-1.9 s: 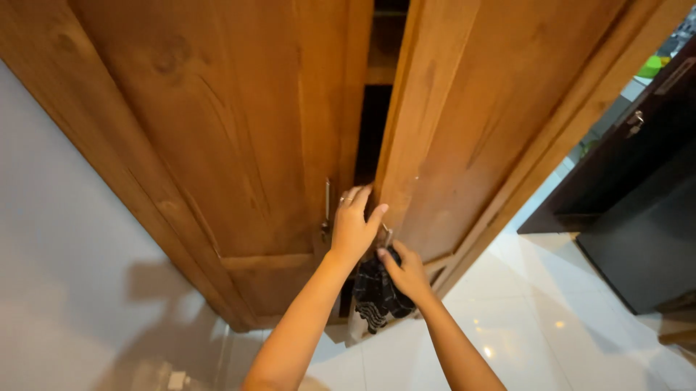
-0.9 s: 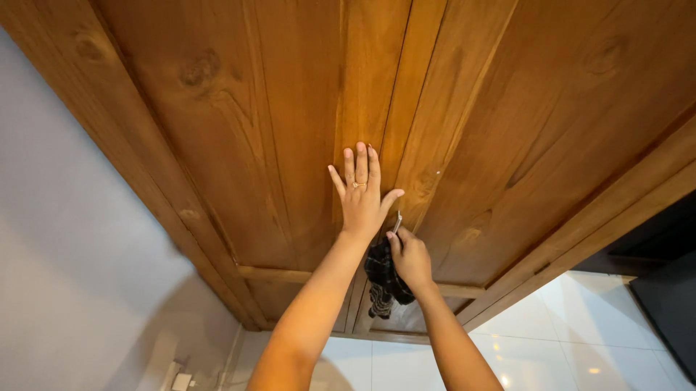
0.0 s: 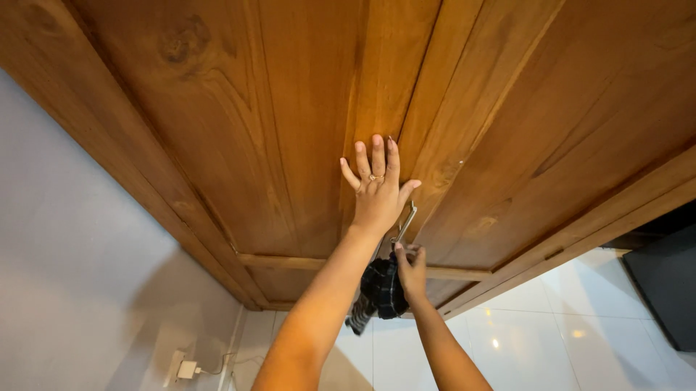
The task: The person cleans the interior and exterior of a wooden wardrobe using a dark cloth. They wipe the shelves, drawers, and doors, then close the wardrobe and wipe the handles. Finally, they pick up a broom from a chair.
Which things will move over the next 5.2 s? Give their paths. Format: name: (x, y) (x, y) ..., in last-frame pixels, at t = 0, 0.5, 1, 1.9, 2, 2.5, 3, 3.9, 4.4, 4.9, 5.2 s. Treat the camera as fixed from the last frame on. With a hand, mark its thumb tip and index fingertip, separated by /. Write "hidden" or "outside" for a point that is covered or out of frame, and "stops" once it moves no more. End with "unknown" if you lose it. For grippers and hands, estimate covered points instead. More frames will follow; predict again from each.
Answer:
dark plaid cloth: (380, 291) (385, 289) (384, 289) (380, 284) (380, 283) (377, 281) (395, 278) (382, 282) (447, 268) (374, 283) (394, 280)
wooden wardrobe door: (527, 163) (527, 166) (526, 166) (521, 152) (519, 150) (516, 147) (515, 148) (517, 152) (516, 156) stops
left hand: (418, 183)/(390, 143) (417, 184)/(390, 144) (415, 183)/(388, 144) (415, 183)/(380, 138) (413, 185)/(378, 138) (412, 184)/(377, 137) (412, 185)/(377, 139) (413, 190)/(379, 139) stops
right hand: (401, 245)/(405, 249) (390, 248)/(391, 256) (389, 247)/(389, 253) (393, 242)/(392, 246) (393, 242)/(392, 246) (395, 237)/(390, 243) (399, 238)/(398, 243) (389, 241)/(393, 251) (395, 247)/(397, 246) (390, 241)/(393, 253) (389, 240)/(395, 243)

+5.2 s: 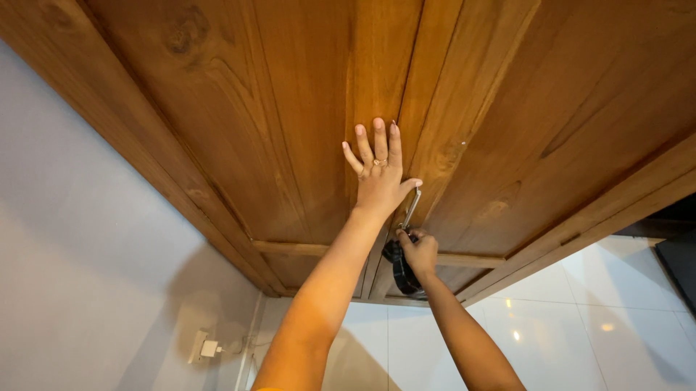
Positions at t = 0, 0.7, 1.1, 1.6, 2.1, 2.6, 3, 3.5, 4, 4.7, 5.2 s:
dark plaid cloth: (402, 269) (391, 266) (386, 272) (394, 264) (395, 263) (384, 262) (440, 257) (425, 261) (432, 249) (397, 288) (394, 292)
left hand: (421, 181)/(391, 125) (436, 196)/(425, 135) (426, 190)/(420, 165) (424, 186)/(416, 171) (426, 186)/(418, 171) (426, 182)/(419, 167) (423, 179)/(415, 165) (421, 178)/(414, 163) (424, 177)/(417, 163) (420, 175)/(414, 162) (419, 176)/(412, 163)
right hand: (399, 229)/(406, 233) (399, 226)/(405, 232) (404, 229)/(396, 232) (399, 227)/(402, 227) (399, 226)/(403, 233) (399, 221)/(395, 224) (397, 222)/(401, 224) (401, 226)/(401, 216) (405, 227)/(405, 222) (400, 252)/(409, 235) (388, 247)/(397, 245)

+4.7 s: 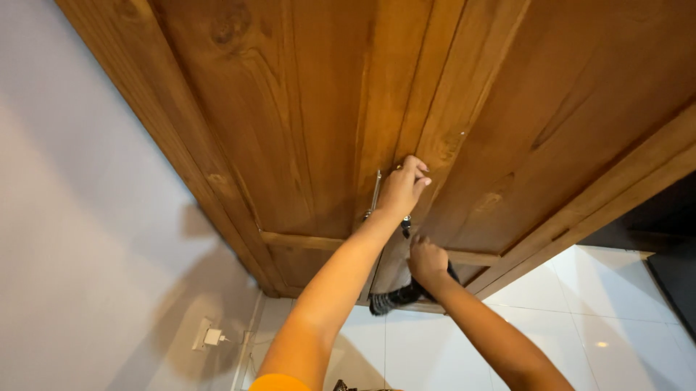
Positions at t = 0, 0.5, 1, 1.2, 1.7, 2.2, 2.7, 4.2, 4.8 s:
dark plaid cloth: (408, 293) (405, 297) (395, 264) (396, 262) (397, 261) (403, 263) (401, 265) (422, 268) (406, 266)
wooden wardrobe door: (533, 144) (536, 152) (530, 146) (527, 143) (518, 131) (525, 125) (524, 132) (526, 136) (535, 140)
small wardrobe key: (406, 230) (406, 230) (407, 222) (408, 221) (409, 219) (418, 223) (415, 228) hidden hidden
right hand: (410, 257)/(419, 241) (398, 252)/(407, 251) (400, 221)/(401, 224) (401, 221)/(407, 220) (402, 218)/(408, 218) (410, 223)/(413, 222) (410, 226)/(411, 231) (413, 233)/(415, 221) (412, 223)/(418, 222)

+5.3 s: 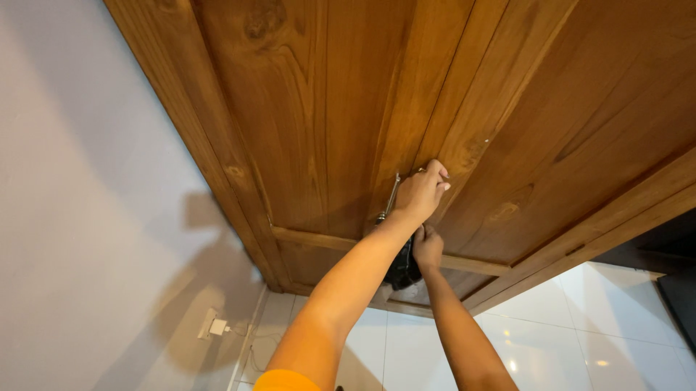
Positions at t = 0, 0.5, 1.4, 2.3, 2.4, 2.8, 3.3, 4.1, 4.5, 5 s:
dark plaid cloth: (403, 268) (396, 278) (414, 66) (390, 206) (388, 228) (360, 266) (317, 339) (188, 207) (27, 146) (166, 111)
wooden wardrobe door: (552, 156) (535, 174) stops
wooden wardrobe door: (310, 133) (310, 133) (310, 133) (310, 133) (310, 133) (271, 156) (333, 131) (113, 73) (97, 19) outside
small wardrobe key: (381, 219) (381, 219) (381, 219) (369, 239) (368, 239) (355, 254) (329, 282) hidden hidden hidden
left hand: (447, 183)/(442, 173) (419, 184)/(416, 167) (356, 222)/(357, 214) (372, 243)/(372, 241) (373, 245)/(370, 241) (376, 247)/(375, 238) (281, 284)/(276, 274) (76, 218)/(41, 203) (79, 230)/(58, 206) (69, 214)/(45, 187)
right hand: (419, 225)/(420, 224) (414, 238)/(414, 249) (388, 51)/(369, 23) (373, 193)/(381, 176) (380, 209)/(390, 202) (358, 241)/(364, 233) (314, 321)/(322, 303) (207, 200)/(223, 182) (34, 142)/(61, 92) (167, 106)/(190, 91)

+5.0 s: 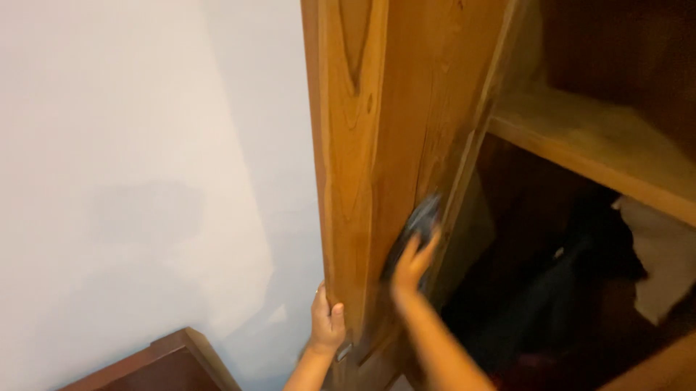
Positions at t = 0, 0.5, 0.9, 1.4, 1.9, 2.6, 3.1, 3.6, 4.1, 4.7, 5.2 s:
dark plaid cloth: (413, 237) (438, 99) (374, 280) (422, 132) (365, 363) (402, 281) (390, 204) (354, 286) (372, 295) (381, 323) (431, 238)
wooden wardrobe door: (397, 163) (375, 181) (386, 187) (377, 195) (378, 205) (365, 211) (373, 201) (376, 195) (348, 212) (344, 218) (341, 221)
left hand: (340, 304)/(333, 277) (326, 302)/(326, 280) (313, 306)/(318, 283) (307, 309)/(313, 281) (317, 320)/(313, 288) (316, 325)/(304, 290) (312, 322)/(313, 289) (324, 322)/(318, 295) (321, 318)/(296, 302) stops
right hand: (416, 235)/(435, 223) (439, 84)/(467, 47) (343, 290)/(335, 292) (408, 138)/(431, 107) (352, 367)/(358, 348) (405, 271)/(421, 262) (396, 197)/(409, 165) (339, 284)/(336, 279) (371, 286)/(393, 262) (381, 314)/(399, 303) (427, 234)/(444, 220)

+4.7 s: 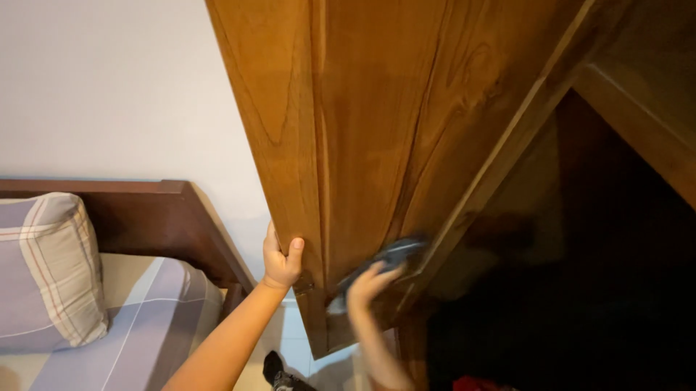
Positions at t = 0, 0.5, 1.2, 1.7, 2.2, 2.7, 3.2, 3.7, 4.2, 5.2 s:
dark plaid cloth: (378, 268) (464, 206) (365, 250) (353, 286) (323, 253) (370, 206) (390, 273) (352, 294) (328, 336) (353, 329)
wooden wardrobe door: (375, 147) (372, 149) (376, 149) (371, 144) (372, 147) (380, 148) (370, 160) (356, 198) (351, 235) (349, 258)
left hand: (300, 238)/(288, 210) (299, 238)/(289, 211) (293, 238)/(280, 209) (279, 239)/(274, 213) (273, 242)/(270, 215) (271, 240)/(275, 211) (233, 286)/(242, 235) (275, 307)/(272, 294) (271, 310)/(271, 293) (301, 312)/(279, 297)
right hand: (381, 260)/(406, 258) (463, 199)/(491, 190) (362, 245)/(386, 232) (367, 271)/(380, 267) (304, 252)/(312, 240) (369, 210)/(393, 195) (380, 269)/(407, 256) (358, 299)/(361, 283) (318, 342)/(322, 333) (345, 328)/(357, 320)

